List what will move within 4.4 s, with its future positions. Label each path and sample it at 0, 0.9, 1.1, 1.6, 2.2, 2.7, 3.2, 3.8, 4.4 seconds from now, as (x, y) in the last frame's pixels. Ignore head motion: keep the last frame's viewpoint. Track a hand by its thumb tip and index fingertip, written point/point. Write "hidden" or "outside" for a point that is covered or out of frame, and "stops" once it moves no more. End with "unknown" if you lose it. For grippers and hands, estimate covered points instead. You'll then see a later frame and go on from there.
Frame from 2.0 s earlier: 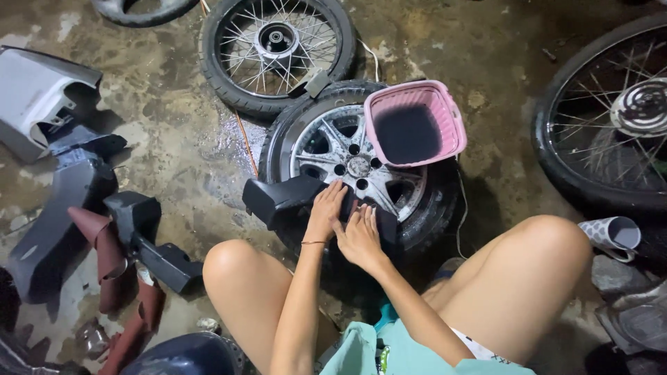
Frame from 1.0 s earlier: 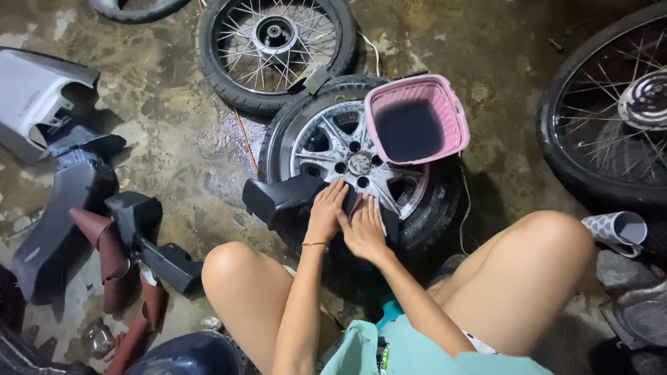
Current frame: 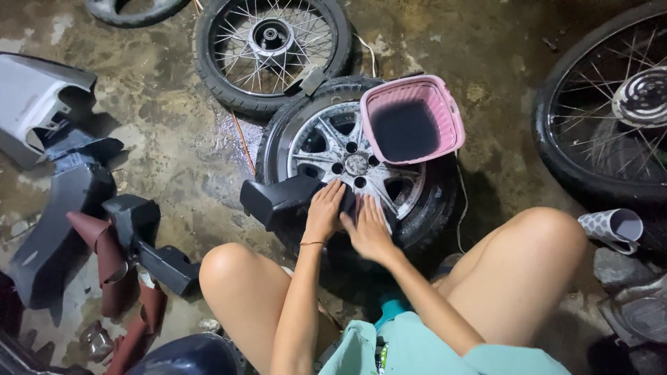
folded maroon and white sandpaper: (371, 209) (369, 228) (371, 212) (376, 227) (377, 220) (376, 200) (383, 223) (384, 231) (382, 231)
left hand: (345, 224)/(344, 185) (349, 230)/(345, 185) (347, 227)/(344, 185) (352, 234)/(345, 185) stops
right hand: (339, 216)/(363, 201) (340, 247)/(358, 218) (346, 224)/(362, 204) (343, 250)/(365, 216) (345, 238)/(368, 211) (349, 206)/(365, 189) (354, 239)/(373, 212) (354, 251)/(376, 219) (364, 248)/(373, 216)

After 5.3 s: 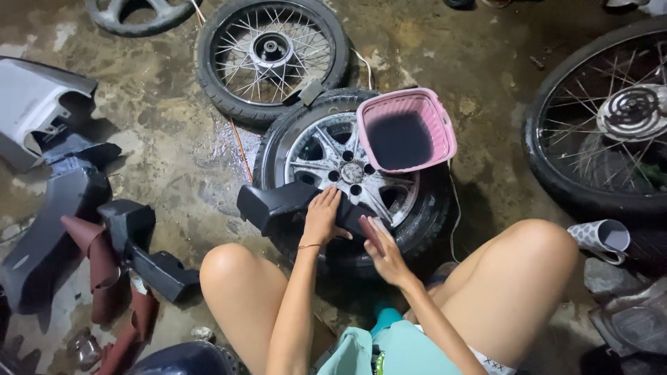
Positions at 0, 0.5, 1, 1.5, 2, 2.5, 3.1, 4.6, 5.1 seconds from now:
folded maroon and white sandpaper: (374, 231) (371, 221) (370, 205) (367, 220) (360, 227) (362, 220) (360, 219) (361, 212) (363, 210)
left hand: (349, 241)/(340, 192) (346, 240)/(340, 191) (346, 241)/(340, 192) (343, 237)/(339, 192) (342, 237)/(340, 193) (340, 235)/(339, 194) stops
right hand: (365, 241)/(365, 220) (353, 232)/(361, 210) (349, 210)/(362, 193) (342, 234)/(355, 210) (329, 243)/(350, 216) (334, 228)/(355, 211) (329, 223)/(356, 212) (328, 213)/(360, 205) (333, 206)/(361, 200)

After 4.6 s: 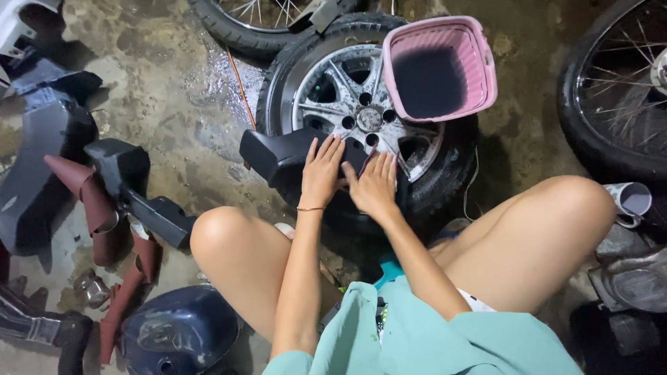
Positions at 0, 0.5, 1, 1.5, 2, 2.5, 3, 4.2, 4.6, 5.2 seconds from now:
folded maroon and white sandpaper: (378, 167) (380, 164) (376, 173) (381, 184) (384, 191) (393, 178) (395, 169) (394, 178) (393, 187) (397, 174)
left hand: (347, 186)/(343, 142) (350, 185)/(343, 143) (342, 179)/(342, 143) (355, 187)/(345, 142) (365, 152)/(359, 138) (370, 150)/(358, 134) (374, 150)/(360, 135) (363, 146)/(361, 139) stops
right hand: (343, 166)/(377, 158) (348, 158)/(378, 153) (339, 177)/(370, 165) (344, 200)/(374, 174) (355, 215)/(375, 177) (361, 197)/(382, 168) (363, 193)/(384, 157) (378, 183)/(386, 165) (381, 196)/(392, 174) (391, 178)/(392, 163)

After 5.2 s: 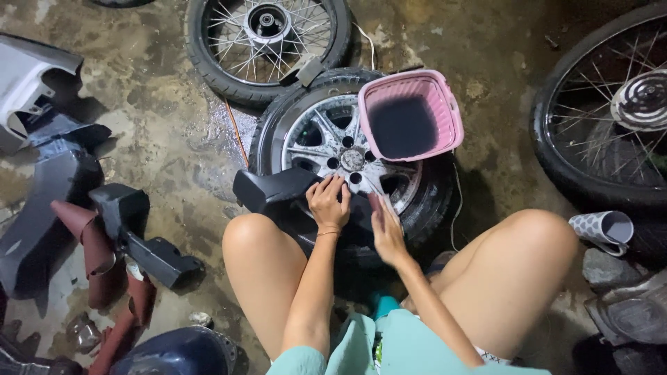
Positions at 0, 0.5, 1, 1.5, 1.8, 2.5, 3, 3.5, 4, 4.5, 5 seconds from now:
folded maroon and white sandpaper: (379, 208) (383, 198) (391, 221) (390, 236) (388, 210) (388, 199) (381, 218) (378, 228) (380, 217) (380, 201) (374, 217)
right hand: (373, 212)/(375, 198) (376, 198)/(375, 186) (376, 227)/(381, 211) (372, 240)/(390, 229) (364, 207)/(385, 196) (372, 197)/(382, 189) (355, 225)/(376, 205) (352, 243)/(371, 214) (356, 225)/(374, 206) (361, 201)/(372, 189) (351, 228)/(366, 202)

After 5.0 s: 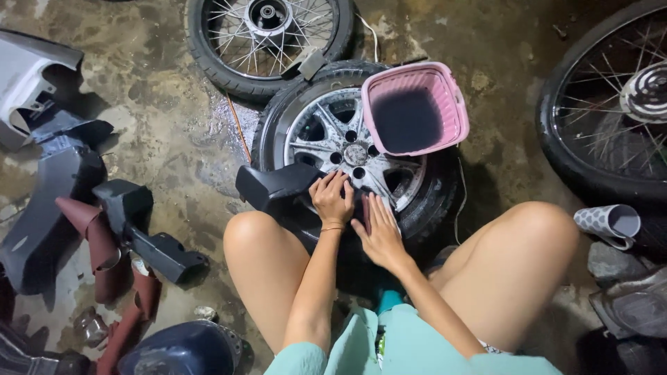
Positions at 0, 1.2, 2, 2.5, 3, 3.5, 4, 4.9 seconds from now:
folded maroon and white sandpaper: (376, 211) (364, 215) (366, 205) (360, 210) (369, 195) (369, 192) (367, 198) (375, 191)
left hand: (347, 181)/(349, 176) (344, 175)/(343, 159) (340, 177)/(344, 163) (356, 188)/(338, 160) (344, 177)/(339, 157) (340, 176)/(342, 162) stops
right hand: (352, 223)/(368, 197) (338, 233)/(353, 205) (337, 228)/(361, 198) (329, 235)/(353, 203) (338, 223)/(367, 186) (336, 221)/(367, 182) (331, 230)/(361, 190) (342, 205)/(367, 179)

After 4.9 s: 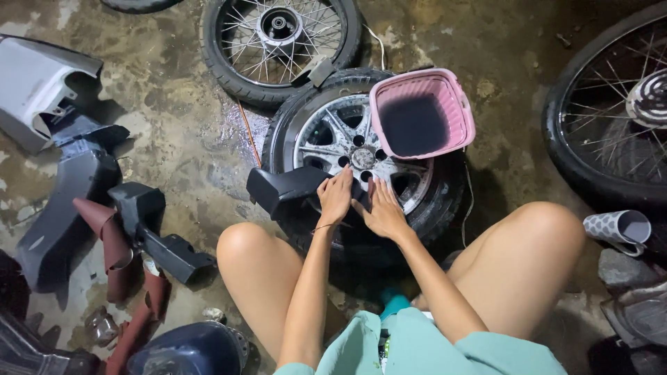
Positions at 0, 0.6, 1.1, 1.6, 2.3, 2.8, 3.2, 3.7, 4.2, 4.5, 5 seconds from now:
black plastic motorcycle panel: (316, 194) (317, 194) (318, 195) (318, 194) (321, 198) (322, 199) (322, 189) (329, 193) (351, 180) (364, 183) (355, 179)
folded maroon and white sandpaper: (380, 193) (387, 195) (389, 217) (397, 226) (393, 232) (390, 220) (387, 211) (389, 214) (428, 198) (446, 195) (421, 222)
left hand: (352, 181)/(350, 165) (350, 181)/(352, 166) (347, 180)/(350, 170) (349, 177)/(351, 166) (354, 181)/(354, 170) (330, 170)/(328, 161) (285, 168)/(259, 182) (267, 167)/(262, 180) (290, 163)/(279, 165) (322, 178)/(298, 175) (316, 162)/(282, 160)
right hand: (349, 205)/(372, 181) (361, 204)/(380, 181) (367, 230)/(381, 202) (381, 235)/(395, 211) (360, 251)/(382, 217) (367, 243)/(377, 206) (377, 234)/(369, 202) (378, 234)/(366, 208) (409, 221)/(399, 194) (429, 216)/(419, 191) (404, 237)/(399, 208)

